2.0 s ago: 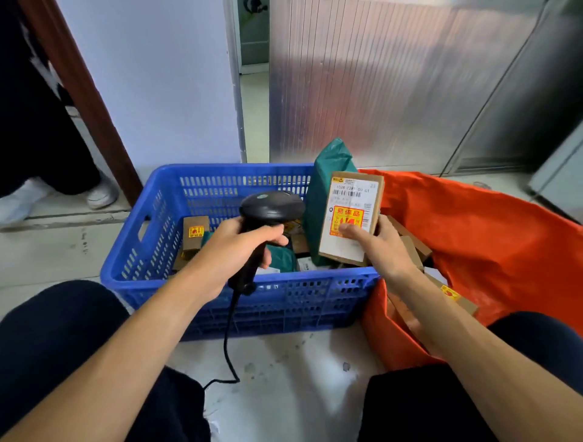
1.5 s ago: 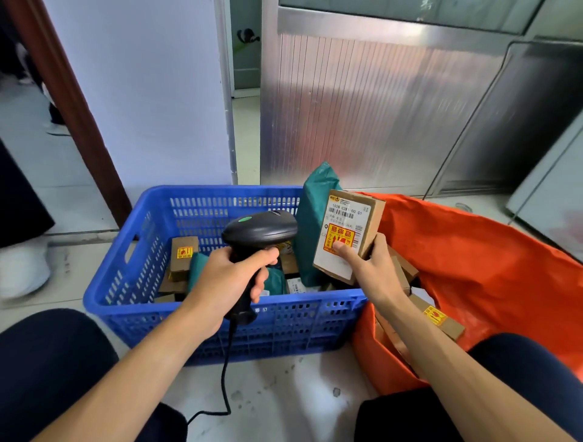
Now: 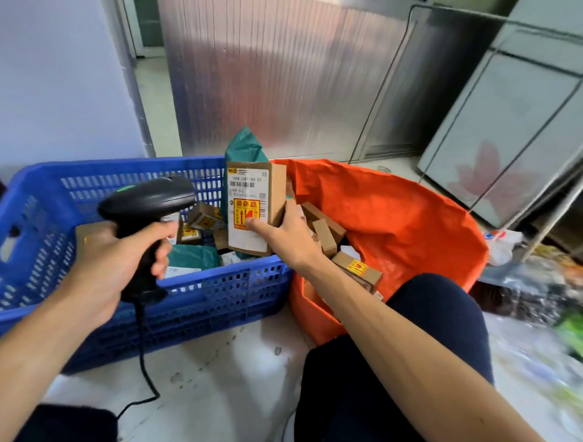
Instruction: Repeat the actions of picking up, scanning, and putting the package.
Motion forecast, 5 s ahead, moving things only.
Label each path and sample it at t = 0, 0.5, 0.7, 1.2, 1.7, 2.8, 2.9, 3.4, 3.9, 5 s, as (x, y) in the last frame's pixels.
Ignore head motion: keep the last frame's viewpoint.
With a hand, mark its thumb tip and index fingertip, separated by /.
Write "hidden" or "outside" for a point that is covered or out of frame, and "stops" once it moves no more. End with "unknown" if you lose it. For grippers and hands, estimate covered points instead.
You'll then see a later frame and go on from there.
black handheld barcode scanner: (143, 219) (206, 201) (242, 204) (271, 209) (250, 204) outside outside outside (15, 210) (7, 203)
cardboard box with white label and fragile sticker: (254, 208) (323, 215) (353, 228) (356, 267) (349, 274) hidden hidden hidden hidden hidden
left hand: (175, 222)/(170, 232) (233, 209)/(227, 219) (264, 210)/(258, 221) (289, 216)/(283, 224) (270, 210)/(265, 220) outside outside outside (33, 214)/(33, 216) (19, 205)/(27, 209)
right hand: (249, 222)/(271, 208) (323, 227)/(345, 215) (353, 231)/(375, 229) (363, 292)/(377, 274) (361, 282)/(365, 266) (155, 217)/(153, 220) (137, 216)/(136, 219) (158, 213)/(157, 221) (165, 236)/(175, 237) (157, 240)/(178, 234)

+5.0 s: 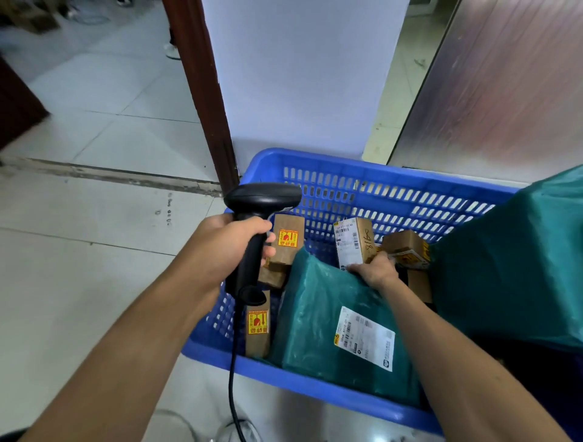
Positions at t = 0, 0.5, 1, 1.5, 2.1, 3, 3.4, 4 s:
black handheld barcode scanner: (256, 219) (278, 218) (395, 316) (526, 421) (552, 391) (521, 408) (516, 406) outside
cardboard box with white label and handwritten numbers: (353, 242) (416, 243) outside outside outside outside outside outside
left hand: (266, 226)/(270, 230) (298, 228)/(295, 226) (443, 336)/(426, 316) outside outside outside outside outside
right hand: (349, 266)/(371, 264) (410, 277)/(441, 261) outside outside outside outside outside outside

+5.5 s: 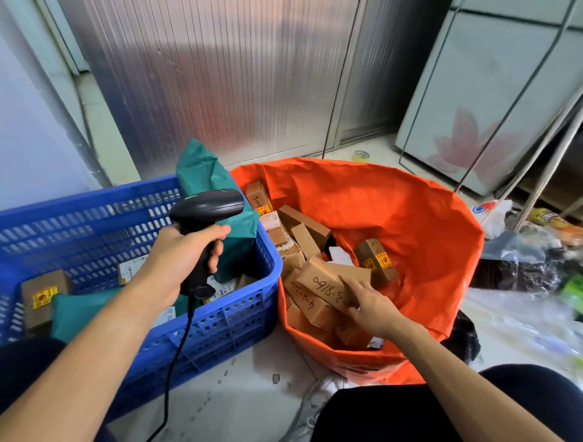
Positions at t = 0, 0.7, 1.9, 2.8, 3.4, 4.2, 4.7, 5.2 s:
black handheld barcode scanner: (202, 224) (77, 248) outside outside outside outside outside outside
cardboard box with white label and handwritten numbers: (327, 283) (303, 286) stops
cardboard box with white label and fragile stickers: (46, 299) (46, 299) (46, 299) (46, 299) (38, 296) (64, 283) (52, 271) (32, 229)
left hand: (229, 227)/(224, 236) (103, 243)/(108, 251) outside outside outside outside outside outside
right hand: (350, 308)/(343, 274) (270, 245)/(266, 234) (27, 275)/(32, 273) (39, 288)/(50, 289) (12, 310)/(48, 280) (38, 307)/(80, 271) (29, 264)/(77, 256) (42, 237)/(65, 215)

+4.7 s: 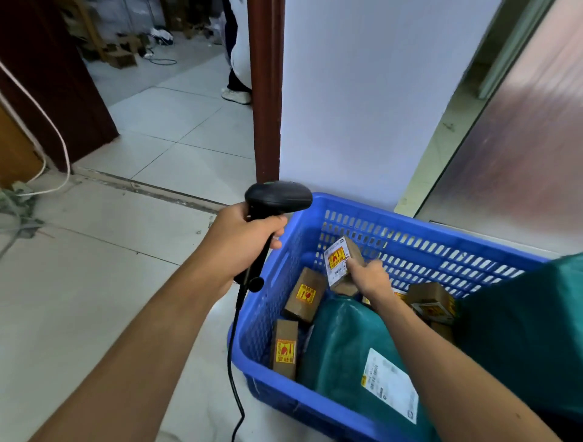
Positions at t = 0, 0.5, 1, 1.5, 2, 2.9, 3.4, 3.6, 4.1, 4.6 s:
black handheld barcode scanner: (270, 215) (293, 229) (438, 360) outside outside (452, 392) (478, 391) (497, 406) outside outside
cardboard box with white label and fragile stickers: (344, 265) (412, 261) (565, 421) outside outside (567, 425) outside outside outside outside
left hand: (280, 218)/(282, 219) (314, 242)/(305, 238) (490, 373)/(472, 368) outside outside (553, 416)/(498, 402) (536, 415)/(507, 404) (551, 428)/(530, 439) outside outside
right hand: (346, 257)/(368, 267) (439, 287)/(451, 266) outside outside outside outside outside outside outside outside

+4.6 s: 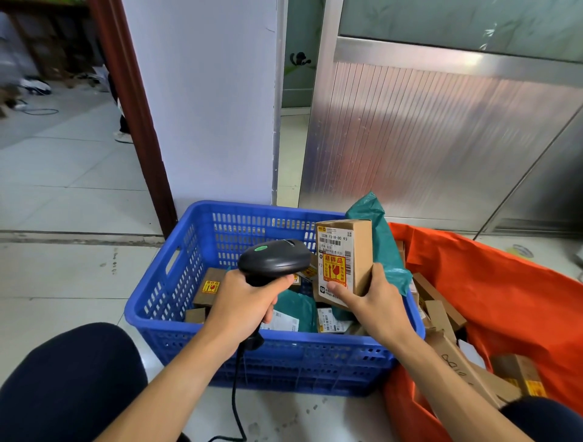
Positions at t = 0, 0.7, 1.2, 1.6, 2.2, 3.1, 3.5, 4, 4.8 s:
black handheld barcode scanner: (268, 275) (303, 268) (362, 286) (365, 291) (333, 275) (202, 232) (206, 230) (214, 228) (218, 223)
cardboard box with white label and fragile stickers: (343, 262) (391, 286) (483, 318) (462, 332) (430, 323) stops
left hand: (291, 277)/(281, 299) (325, 270)/(311, 296) (378, 297)/(375, 305) (379, 300)/(376, 308) (350, 284)/(348, 290) (217, 236)/(214, 243) (218, 233)/(217, 237) (227, 230)/(226, 236) (228, 224)/(226, 231)
right hand: (329, 284)/(357, 277) (385, 315)/(414, 299) (473, 344)/(511, 347) (473, 340)/(491, 347) (448, 307)/(457, 299) (300, 240)/(301, 240) (273, 254)/(277, 251) (299, 271)/(295, 256) (302, 273)/(296, 250)

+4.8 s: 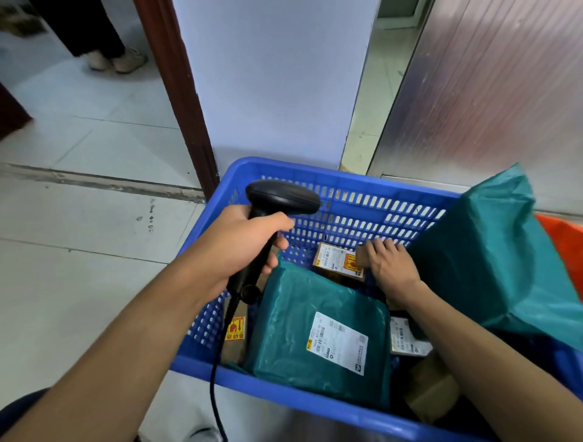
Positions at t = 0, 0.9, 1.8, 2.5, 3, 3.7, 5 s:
black handheld barcode scanner: (273, 216) (248, 294) (253, 353) (219, 344) (227, 359) (224, 376) outside
small taped cardboard box with fragile stickers: (375, 254) (368, 301) (413, 316) (422, 290) (457, 285) (457, 283) outside
left hand: (290, 220)/(286, 229) (268, 305)/(266, 312) (269, 378)/(274, 375) (259, 361)/(261, 359) (285, 376)/(276, 376) (291, 388)/(274, 400) outside
right hand: (377, 272)/(371, 238) (403, 323)/(440, 276) (460, 355)/(503, 297) (431, 359)/(460, 320) (430, 362)/(471, 328) (433, 360)/(474, 325) outside

